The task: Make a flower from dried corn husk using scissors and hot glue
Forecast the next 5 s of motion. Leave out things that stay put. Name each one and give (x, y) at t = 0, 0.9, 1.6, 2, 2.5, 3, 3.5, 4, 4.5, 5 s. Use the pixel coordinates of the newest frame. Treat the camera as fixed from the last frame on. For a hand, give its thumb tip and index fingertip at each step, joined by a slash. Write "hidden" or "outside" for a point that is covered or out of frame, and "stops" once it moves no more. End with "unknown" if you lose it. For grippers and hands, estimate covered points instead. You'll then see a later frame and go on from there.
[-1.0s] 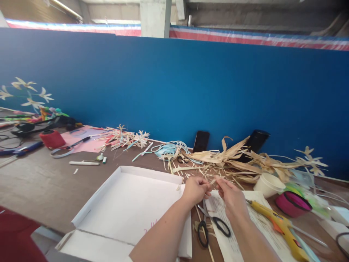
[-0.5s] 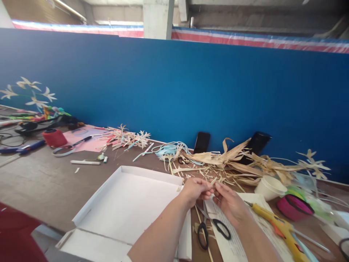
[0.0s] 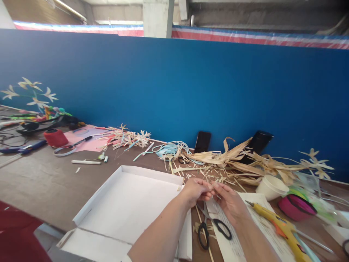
left hand: (215, 187)/(213, 190) (220, 197)/(216, 188) (215, 188)/(213, 193) (212, 185)/(211, 189) (218, 190)/(214, 193) (218, 190)/(214, 193) (217, 189)/(213, 192) (215, 187)/(213, 190) (217, 188)/(215, 192) (216, 191)/(220, 193)
right hand: (215, 184)/(213, 183) (218, 185)/(219, 189) (218, 187)/(216, 188) (225, 183)/(220, 176) (221, 186)/(218, 181) (220, 186)/(219, 183) (219, 186)/(219, 182) (218, 186)/(224, 173) (218, 185)/(215, 181) (222, 185)/(220, 183)

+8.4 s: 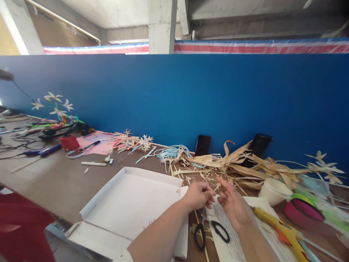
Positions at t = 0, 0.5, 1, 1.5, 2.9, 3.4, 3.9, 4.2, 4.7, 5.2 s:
left hand: (215, 192)/(213, 196) (217, 193)/(213, 196) (215, 190)/(212, 193) (215, 190)/(212, 194) (210, 188)/(211, 190) (210, 185)/(212, 184) (214, 193)/(211, 194) (211, 191)/(209, 193) stops
right hand: (230, 181)/(221, 178) (220, 185)/(221, 188) (223, 185)/(220, 178) (219, 186)/(217, 184) (218, 186)/(217, 179) (221, 185)/(220, 183) (215, 188)/(213, 185) (219, 183)/(214, 180) (213, 188)/(211, 187) (215, 187)/(212, 182)

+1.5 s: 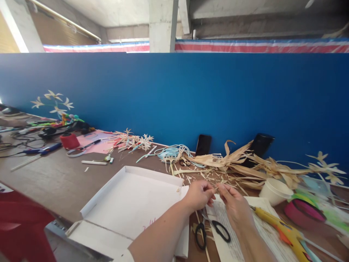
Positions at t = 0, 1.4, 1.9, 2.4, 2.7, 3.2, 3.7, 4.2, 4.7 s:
small corn husk flower: (216, 189) (214, 185) (216, 186) (212, 187) (212, 186) (210, 187) (213, 187) (212, 189) (209, 186)
left hand: (216, 190)/(213, 194) (211, 188)/(212, 190) (211, 185)/(213, 184) (215, 193)/(212, 194) (212, 191)/(210, 192) (212, 191)/(211, 194) (212, 191)/(211, 194) (213, 193)/(212, 196) (209, 190)/(209, 192)
right hand: (220, 186)/(218, 184) (219, 186)/(218, 179) (222, 184)/(221, 183) (216, 187)/(214, 185) (220, 183)/(214, 180) (214, 188)/(212, 187) (216, 187)/(213, 182) (215, 187)/(214, 188) (212, 187)/(213, 178)

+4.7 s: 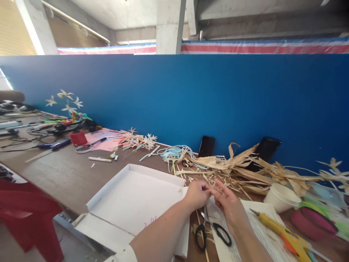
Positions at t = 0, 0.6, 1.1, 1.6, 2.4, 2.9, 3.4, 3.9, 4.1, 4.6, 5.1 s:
left hand: (211, 191)/(211, 194) (214, 194)/(212, 196) (214, 194)/(213, 197) (205, 183)/(205, 185) (208, 184)/(207, 187) (207, 186)/(207, 188) (208, 188)/(208, 188) (207, 186)/(207, 189) (206, 185)/(206, 188) (207, 185)/(207, 188) (208, 188)/(207, 190)
right hand: (213, 189)/(215, 180) (217, 187)/(213, 184) (214, 192)/(215, 183) (220, 191)/(219, 189) (223, 191)/(224, 200) (216, 192)/(218, 187) (219, 193)/(220, 191) (227, 180)/(229, 179) (226, 170)/(226, 166) (217, 177)/(215, 180) (211, 180)/(209, 180)

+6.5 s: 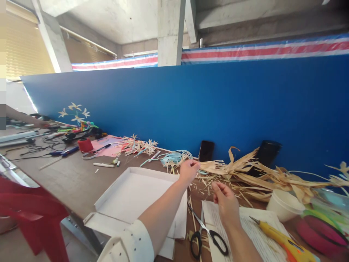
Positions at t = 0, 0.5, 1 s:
left hand: (199, 163)/(200, 165) (175, 190)/(177, 193) (175, 194)/(178, 195)

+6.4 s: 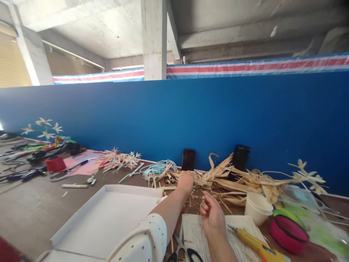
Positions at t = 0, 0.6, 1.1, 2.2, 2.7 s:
black-handled scissors: (182, 249) (182, 249) (182, 249) (178, 253) (199, 218)
wide pale corn husk: (197, 177) (193, 183) (185, 183) (164, 185) (164, 184)
left hand: (190, 180)/(192, 179) (191, 197)/(191, 196) (186, 192)/(183, 192) (165, 183)/(166, 181) (165, 182)/(168, 186)
right hand: (205, 195)/(205, 191) (202, 190)/(203, 186) (198, 192)/(197, 186) (197, 256)/(189, 247) (202, 216)/(202, 204)

